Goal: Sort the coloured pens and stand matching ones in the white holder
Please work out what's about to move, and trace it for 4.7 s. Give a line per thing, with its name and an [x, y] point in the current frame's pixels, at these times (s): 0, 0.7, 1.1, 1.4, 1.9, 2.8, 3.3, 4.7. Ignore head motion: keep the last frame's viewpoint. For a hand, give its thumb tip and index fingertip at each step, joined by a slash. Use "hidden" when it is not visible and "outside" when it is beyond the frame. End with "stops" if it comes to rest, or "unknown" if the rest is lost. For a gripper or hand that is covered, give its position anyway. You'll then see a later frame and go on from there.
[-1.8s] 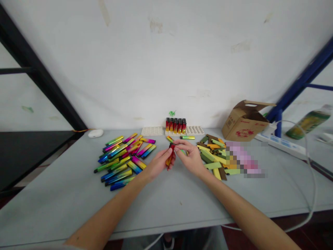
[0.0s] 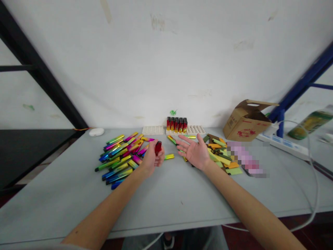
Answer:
red and gold lighter-shaped pen: [158, 149] [157, 148] [157, 148] [157, 148] [160, 146] [174, 147] [177, 143] [172, 126]
left hand: [159, 138]/[158, 155] [157, 137]/[159, 153] [157, 138]/[159, 153] [157, 139]/[159, 152] [163, 141]/[165, 145] [177, 148]/[176, 154] [171, 143]/[173, 153] [164, 144]/[167, 151]
right hand: [196, 133]/[179, 137] [195, 134]/[179, 137] [194, 134]/[179, 138] [195, 134]/[179, 137] [196, 132]/[182, 136] [177, 147]/[175, 146] [181, 141]/[181, 138] [172, 126]/[169, 122]

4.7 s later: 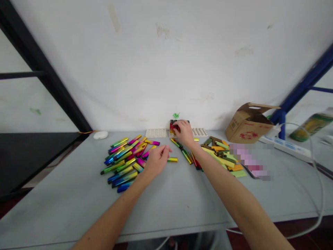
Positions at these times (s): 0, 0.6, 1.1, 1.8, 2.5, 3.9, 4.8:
red and gold lighter-shaped pen: [196, 162] [196, 162] [196, 162] [191, 146] [190, 142] [193, 144] [193, 142]
left hand: [169, 147]/[172, 154] [174, 159]/[173, 151] [170, 160]/[170, 158] [170, 159]/[170, 157] [171, 159]/[171, 152] [172, 156]/[173, 152] [172, 154]/[173, 151]
right hand: [175, 129]/[172, 125] [185, 134]/[181, 127] [192, 149]/[190, 148] [190, 141]/[192, 145] [190, 141]/[189, 139] [190, 136]/[183, 142] [190, 142]/[187, 140]

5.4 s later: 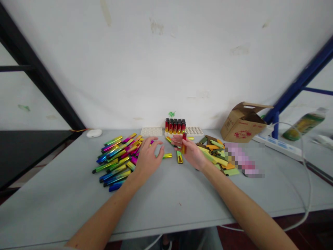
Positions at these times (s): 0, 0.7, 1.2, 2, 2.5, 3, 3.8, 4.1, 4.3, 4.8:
red and gold lighter-shaped pen: [184, 143] [172, 143] [173, 146] [172, 150] [175, 146] [189, 140] [187, 143] [183, 144] [175, 146] [158, 148]
left hand: [162, 147]/[163, 144] [174, 153]/[176, 150] [172, 154]/[172, 151] [171, 158]/[172, 156] [174, 157]/[177, 157] [169, 150]/[171, 154] [171, 164]/[170, 153] [171, 157]/[171, 149] [173, 154]/[173, 147] [165, 145]/[163, 148]
right hand: [182, 139]/[175, 137] [181, 140]/[179, 134] [178, 142]/[174, 144] [178, 147]/[173, 150] [173, 147]/[170, 143] [185, 136]/[184, 138] [189, 135]/[186, 144] [184, 137]/[179, 141] [175, 145]/[174, 142] [192, 132]/[179, 135]

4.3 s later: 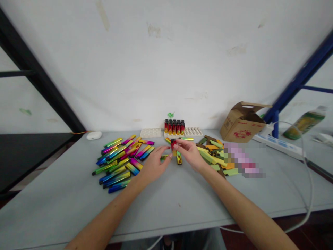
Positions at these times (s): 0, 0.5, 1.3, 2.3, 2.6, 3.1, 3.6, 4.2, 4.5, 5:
red and gold lighter-shaped pen: [174, 147] [157, 149] [153, 151] [154, 152] [154, 151] [151, 150] [157, 149] [166, 152] [166, 153] [166, 128]
left hand: [172, 154]/[172, 148] [164, 146]/[162, 149] [153, 138]/[158, 152] [154, 140]/[156, 155] [154, 141]/[155, 155] [151, 139]/[154, 153] [163, 146]/[161, 148] [172, 156]/[172, 153] [172, 156]/[172, 155] [166, 153]/[167, 149]
right hand: [174, 146]/[172, 142] [191, 132]/[178, 136] [201, 132]/[183, 132] [199, 131]/[182, 132] [199, 132]/[182, 133] [198, 132]/[181, 134] [178, 141]/[173, 143] [171, 150]/[172, 146] [169, 152]/[170, 146] [170, 127]/[170, 125]

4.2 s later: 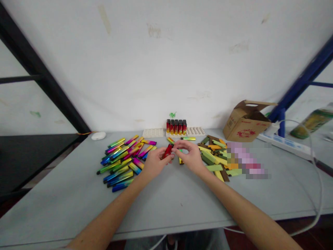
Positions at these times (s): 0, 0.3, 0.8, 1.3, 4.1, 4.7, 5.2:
red and gold lighter-shaped pen: [168, 152] [168, 152] [167, 128] stops
green and gold lighter-shaped pen: [166, 157] [166, 157] [166, 157] [166, 157] [166, 157] [162, 159] [176, 142]
left hand: [174, 156]/[174, 153] [174, 156]/[174, 155] [168, 153]/[169, 149] [169, 155]/[171, 154] unknown
right hand: [173, 150]/[174, 145] [171, 152]/[172, 146] [172, 127]/[171, 125] [169, 127]/[168, 124] [166, 164]/[162, 157] [158, 163]/[157, 152] [170, 148]/[171, 144]

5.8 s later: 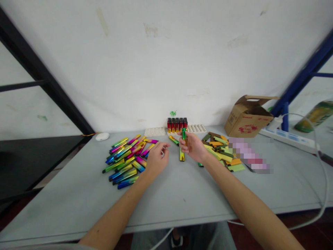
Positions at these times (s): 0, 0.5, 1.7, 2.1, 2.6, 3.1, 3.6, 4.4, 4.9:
green and gold lighter-shaped pen: [184, 137] [174, 144] [167, 147] [158, 144] [157, 147] [158, 148] [158, 148] [159, 149] [162, 145]
left hand: [166, 149]/[170, 147] [176, 151]/[176, 147] [176, 150]/[175, 148] [163, 142]/[165, 140] [156, 136]/[158, 152] [158, 137]/[159, 152] [158, 137]/[159, 153] [158, 137]/[160, 153] [167, 141]/[167, 143]
right hand: [184, 132]/[179, 135] [171, 146]/[171, 141] [181, 133]/[175, 137] [193, 126]/[181, 135] [201, 128]/[185, 130] [180, 139]/[179, 142] [178, 146]/[177, 145] stops

